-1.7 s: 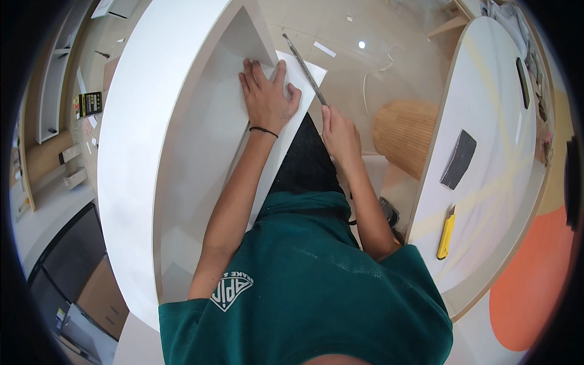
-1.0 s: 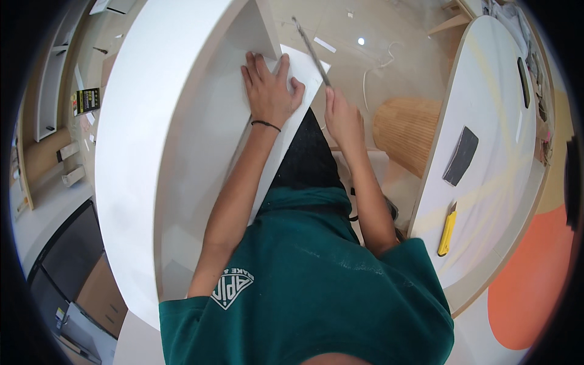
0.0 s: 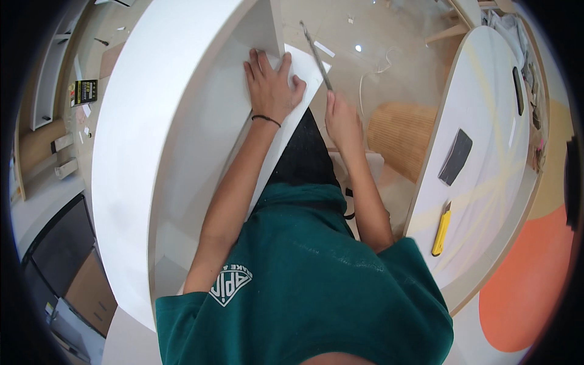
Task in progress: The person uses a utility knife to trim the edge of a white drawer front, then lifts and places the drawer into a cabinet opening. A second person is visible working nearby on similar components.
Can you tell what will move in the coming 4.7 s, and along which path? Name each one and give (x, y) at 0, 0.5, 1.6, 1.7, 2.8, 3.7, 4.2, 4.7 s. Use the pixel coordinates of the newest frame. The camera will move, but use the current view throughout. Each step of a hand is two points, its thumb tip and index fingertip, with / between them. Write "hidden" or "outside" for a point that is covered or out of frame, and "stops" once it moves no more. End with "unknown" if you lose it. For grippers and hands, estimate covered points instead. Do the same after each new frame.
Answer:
white drawer: (197, 157) (197, 157) (195, 158) (195, 158) (195, 155) (196, 157) (193, 154) (193, 138)
metal file with black and yellow handle: (324, 74) (321, 68) (317, 87) (317, 87) (323, 64) (322, 67) (320, 86) (350, 62)
left hand: (293, 77)/(286, 54) (292, 76)/(286, 54) (291, 80)/(285, 57) (291, 80)/(285, 57) (292, 76)/(286, 54) (292, 77)/(285, 54) (289, 76)/(284, 55) (311, 99)/(320, 75)
right hand: (330, 97)/(333, 108) (328, 91)/(331, 102) (324, 94)/(326, 105) (324, 95)/(326, 106) (328, 92)/(331, 104) (328, 93)/(331, 103) (328, 103)/(331, 115) (338, 71)/(330, 79)

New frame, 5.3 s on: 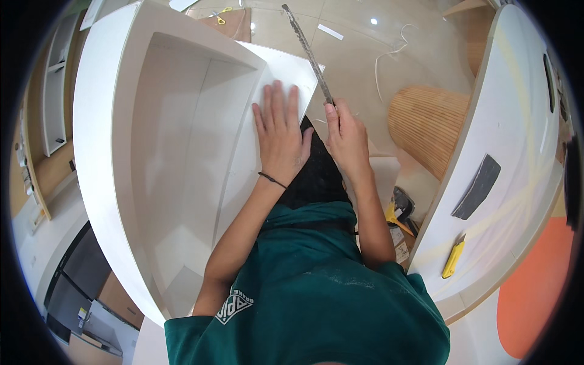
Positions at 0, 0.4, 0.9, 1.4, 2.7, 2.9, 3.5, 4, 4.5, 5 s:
white drawer: (178, 164) (179, 164) (189, 175) (200, 182) (195, 185) (195, 185) (189, 183) (194, 181) (195, 187) (201, 191)
metal file with black and yellow handle: (319, 76) (313, 82) (316, 78) (314, 66) (317, 75) (315, 76) (309, 80) (328, 73) (322, 75) (335, 92)
left hand: (306, 125)/(293, 89) (299, 123)/(288, 84) (304, 120)/(288, 83) (306, 117)/(289, 81) (299, 140)/(302, 115) (296, 142)/(301, 116) (299, 120)/(299, 95) (299, 124)/(293, 102) (244, 140)/(214, 116) (247, 149)/(227, 125)
right hand: (328, 106)/(331, 111) (319, 111)/(326, 120) (324, 97)/(333, 108) (328, 98)/(336, 106) (326, 98)/(326, 106) (321, 100)/(325, 110) (316, 104)/(320, 114) (303, 91)/(318, 92) (300, 100)/(316, 94) (311, 114)/(328, 109)

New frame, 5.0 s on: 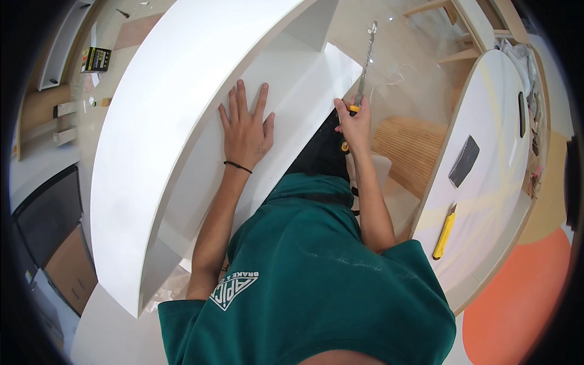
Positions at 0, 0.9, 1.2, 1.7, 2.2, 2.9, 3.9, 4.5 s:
metal file with black and yellow handle: (361, 86) (494, 162) (486, 164) stops
yellow utility knife: (444, 233) (444, 233) (444, 233) (444, 233) (439, 221) (369, 75) hidden hidden
left hand: (271, 115)/(264, 87) (334, 108)/(341, 93) (341, 94)/(352, 73) (342, 93)/(350, 77) (323, 101)/(326, 87) (279, 96)/(279, 63) stops
right hand: (335, 100)/(346, 102) (488, 175)/(489, 176) (483, 176)/(485, 175) (476, 196)/(481, 195) (445, 202)/(455, 188) (364, 70)/(366, 64) (360, 79)/(360, 72) (368, 71)/(367, 64)

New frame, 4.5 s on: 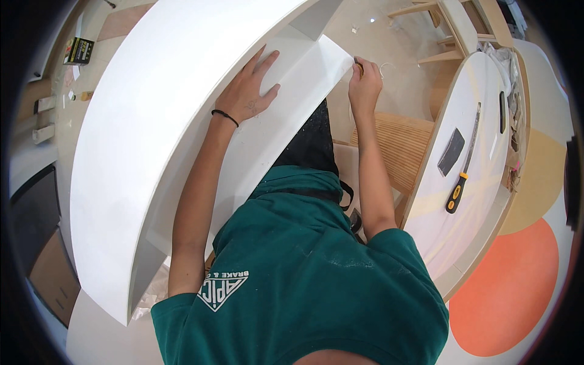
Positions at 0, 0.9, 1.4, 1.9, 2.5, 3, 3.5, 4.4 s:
white drawer: (201, 141) (201, 143) (200, 143) (199, 146) (198, 148) (200, 149) (194, 145) (210, 97)
right hand: (358, 66)/(357, 59) (336, 91)/(336, 82) (352, 70)/(351, 64) (333, 94)/(333, 85) (351, 78)/(351, 71) (341, 85)/(340, 78) (317, 119)/(314, 108) (354, 89)/(351, 95)

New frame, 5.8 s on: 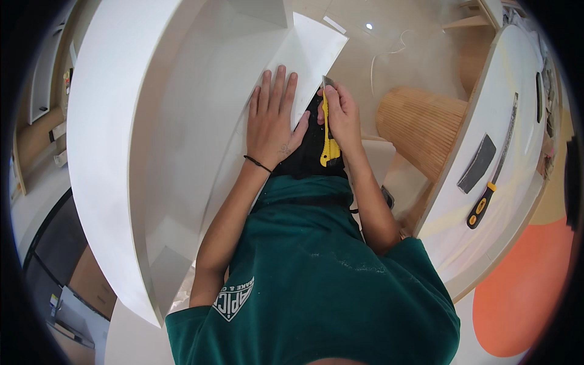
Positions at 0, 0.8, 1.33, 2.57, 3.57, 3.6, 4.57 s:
white drawer: (192, 137) (185, 134) (189, 139) (192, 147) stops

